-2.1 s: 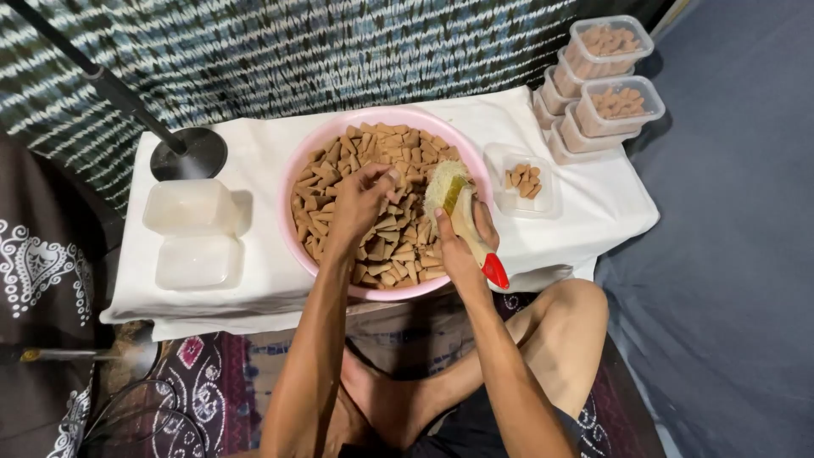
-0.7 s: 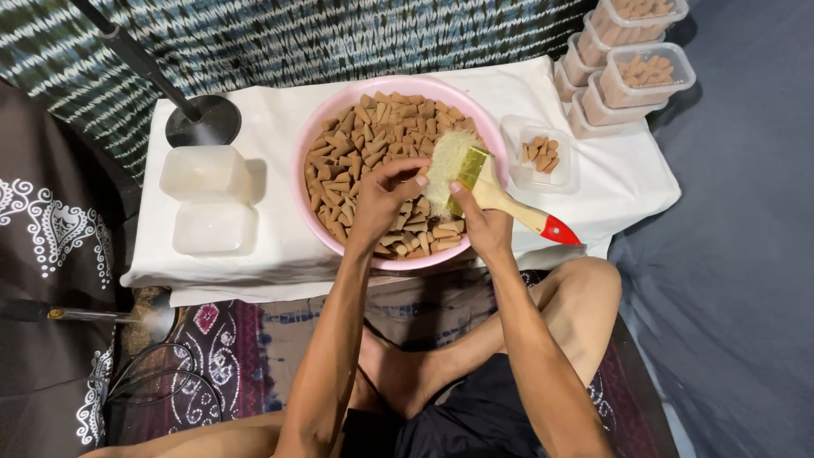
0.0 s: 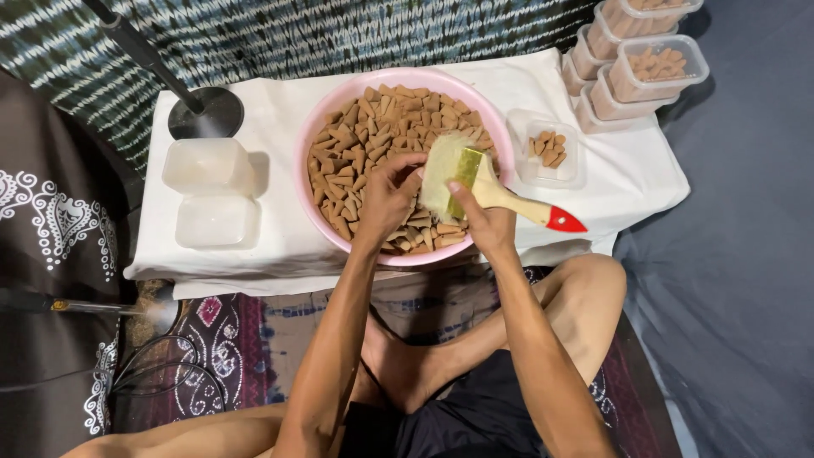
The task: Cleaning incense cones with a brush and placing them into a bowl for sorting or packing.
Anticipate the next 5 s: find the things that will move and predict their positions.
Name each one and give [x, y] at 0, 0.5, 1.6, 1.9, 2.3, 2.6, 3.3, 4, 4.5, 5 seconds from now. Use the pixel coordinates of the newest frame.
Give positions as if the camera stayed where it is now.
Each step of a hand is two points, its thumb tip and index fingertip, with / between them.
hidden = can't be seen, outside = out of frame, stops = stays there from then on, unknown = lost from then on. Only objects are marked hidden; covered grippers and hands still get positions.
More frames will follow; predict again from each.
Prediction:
wide paintbrush with red-tipped wooden handle: [490, 188] [515, 168] [495, 174] [495, 173] [501, 164] [503, 167] [502, 165] [494, 173] [496, 175] [503, 171]
brown incense cone: [421, 168] [427, 166] [424, 167] [424, 164] [420, 159] [424, 161] [423, 164] [421, 161] [423, 158] [411, 153]
left hand: [424, 169]/[431, 156] [435, 175]/[431, 152] [421, 171]/[427, 153] [428, 173]/[426, 153] [423, 167]/[422, 149] [425, 168]/[423, 146] [427, 170]/[429, 151] [424, 167]/[426, 147] [431, 168]/[429, 146] [411, 156]/[410, 140]
right hand: [448, 180]/[461, 171] [479, 151]/[498, 143] [457, 160]/[468, 159] [456, 164]/[482, 140] [462, 159]/[485, 137] [470, 157]/[494, 131] [467, 156]/[495, 133] [457, 166]/[484, 137] [458, 169]/[479, 140] [464, 161]/[489, 141]

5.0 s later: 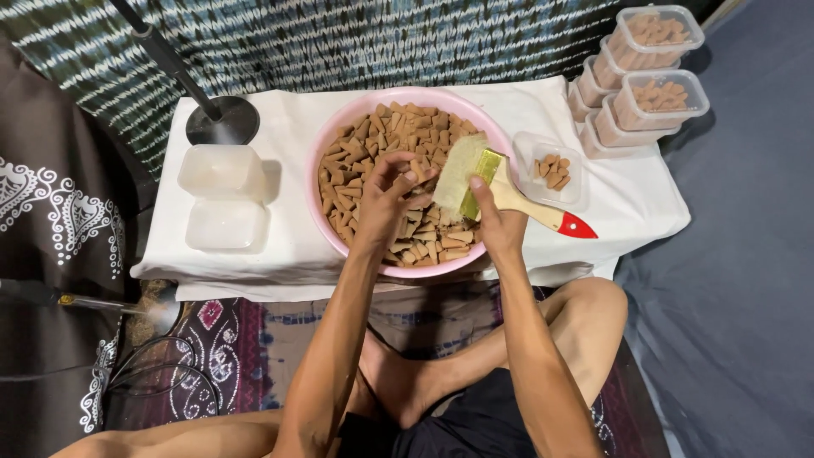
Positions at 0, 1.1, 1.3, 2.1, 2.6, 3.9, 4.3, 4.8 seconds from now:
wide paintbrush with red-tipped wooden handle: [505, 190] [501, 190] [490, 197] [495, 199] [490, 192] [494, 199] [493, 201] [504, 195]
left hand: [416, 172]/[416, 157] [418, 177]/[418, 161] [427, 182]/[427, 166] [428, 180]/[427, 159] [431, 190]/[433, 166] [421, 181]/[430, 166] [425, 187]/[431, 167] [434, 185]/[429, 169]
right hand: [468, 179]/[492, 160] [469, 174]/[483, 170] [453, 188]/[466, 177] [464, 189]/[468, 180] [452, 184]/[465, 175] [461, 188]/[468, 182] [458, 189]/[465, 179] [477, 184]/[490, 168]

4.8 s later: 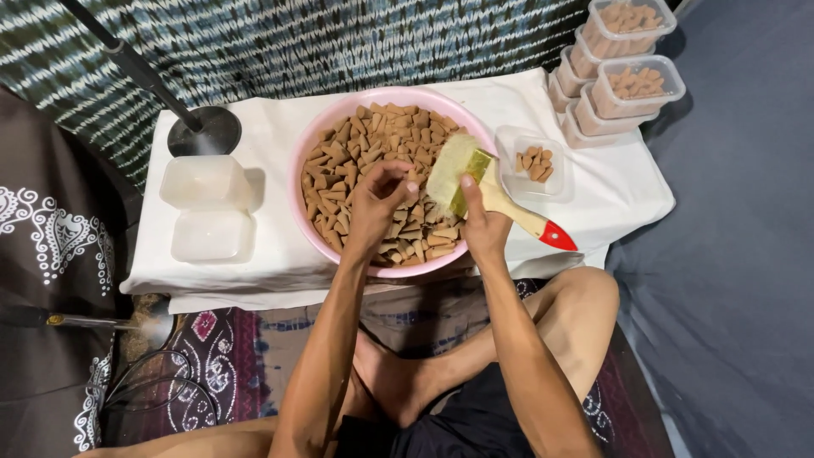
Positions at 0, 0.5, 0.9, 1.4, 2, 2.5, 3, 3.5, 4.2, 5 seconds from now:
wide paintbrush with red-tipped wooden handle: [491, 192] [481, 195] [486, 191] [554, 183] [654, 156] [654, 160] [647, 161] [642, 160] [641, 162] [484, 180]
brown incense cone: [412, 176] [415, 183] [421, 183] [475, 155] [547, 158] [550, 161] [547, 163] [543, 165] [543, 165] hidden
left hand: [421, 184]/[415, 169] [422, 189]/[421, 175] [420, 188]/[422, 173] [474, 163]/[481, 150] [540, 164]/[549, 155] [540, 166]/[546, 164] [539, 167]/[545, 163] [535, 166]/[544, 162] [538, 169]/[545, 162] [405, 195]/[409, 189]
right hand: [463, 182]/[476, 165] [445, 191]/[462, 174] [453, 180]/[459, 176] [510, 171]/[513, 158] [631, 136]/[649, 122] [631, 142]/[646, 129] [620, 144]/[640, 130] [619, 145]/[639, 131] [617, 147]/[639, 133] [449, 170]/[455, 176]

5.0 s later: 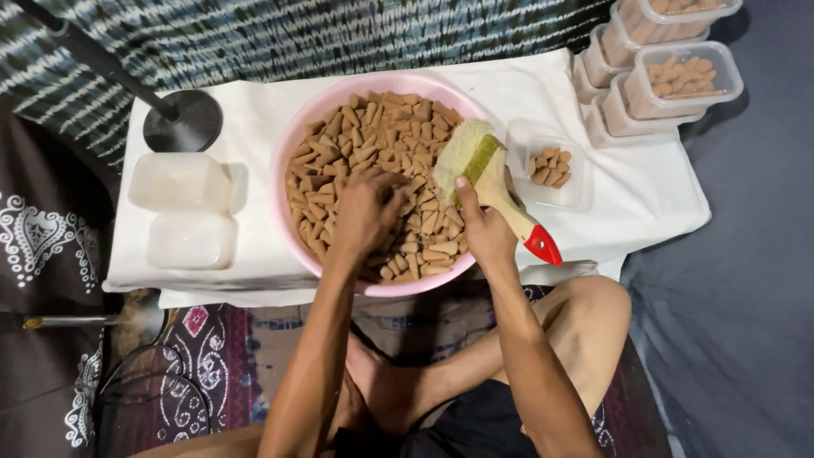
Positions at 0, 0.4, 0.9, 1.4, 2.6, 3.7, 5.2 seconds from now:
brown incense cone: hidden hidden [421, 206] [404, 183] [438, 192] hidden hidden
left hand: [404, 194]/[409, 187] [414, 205]/[415, 203] [427, 214]/[431, 200] [395, 174]/[406, 169] [437, 205]/[436, 183] [441, 221]/[443, 211] [389, 178]/[400, 167]
right hand: [451, 174]/[458, 178] [458, 178]/[471, 177] [460, 175]/[465, 220] [448, 174]/[472, 177] [452, 171]/[470, 180] [466, 177]/[484, 167] [462, 172]/[480, 166]

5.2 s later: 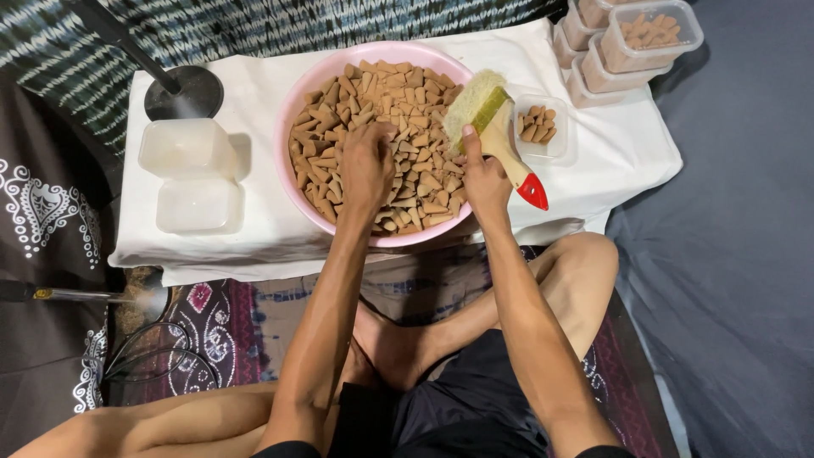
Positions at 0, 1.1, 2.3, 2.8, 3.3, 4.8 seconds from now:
wide paintbrush with red-tipped wooden handle: [493, 134] [490, 137] [468, 155] [472, 150] [489, 147] [474, 152]
brown incense cone: hidden [401, 134] [398, 142] [399, 144] [410, 149] [401, 137]
left hand: [384, 145]/[394, 133] [400, 139]/[396, 130] [399, 147]/[403, 133] [402, 150]/[405, 136] [412, 155]/[417, 139] [400, 142]/[404, 127]
right hand: [457, 125]/[472, 122] [454, 142]/[470, 131] [434, 149]/[451, 135] [440, 146]/[460, 117] [464, 136]/[483, 118] [430, 155]/[443, 131]

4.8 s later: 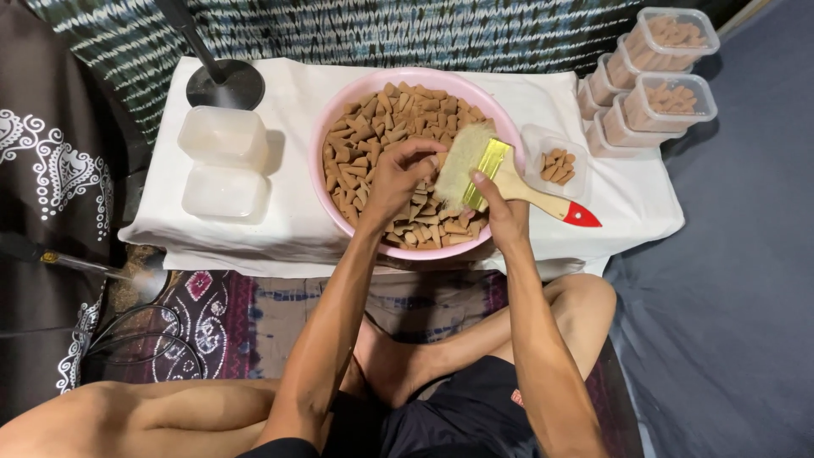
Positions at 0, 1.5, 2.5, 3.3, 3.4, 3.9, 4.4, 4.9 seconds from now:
right hand: [466, 177]/[478, 157] [467, 186]/[472, 178] [473, 181]/[478, 177] [471, 181]/[476, 180] [466, 188]/[475, 185] [464, 183]/[471, 202] [465, 186]/[475, 198] [467, 184]/[476, 186]

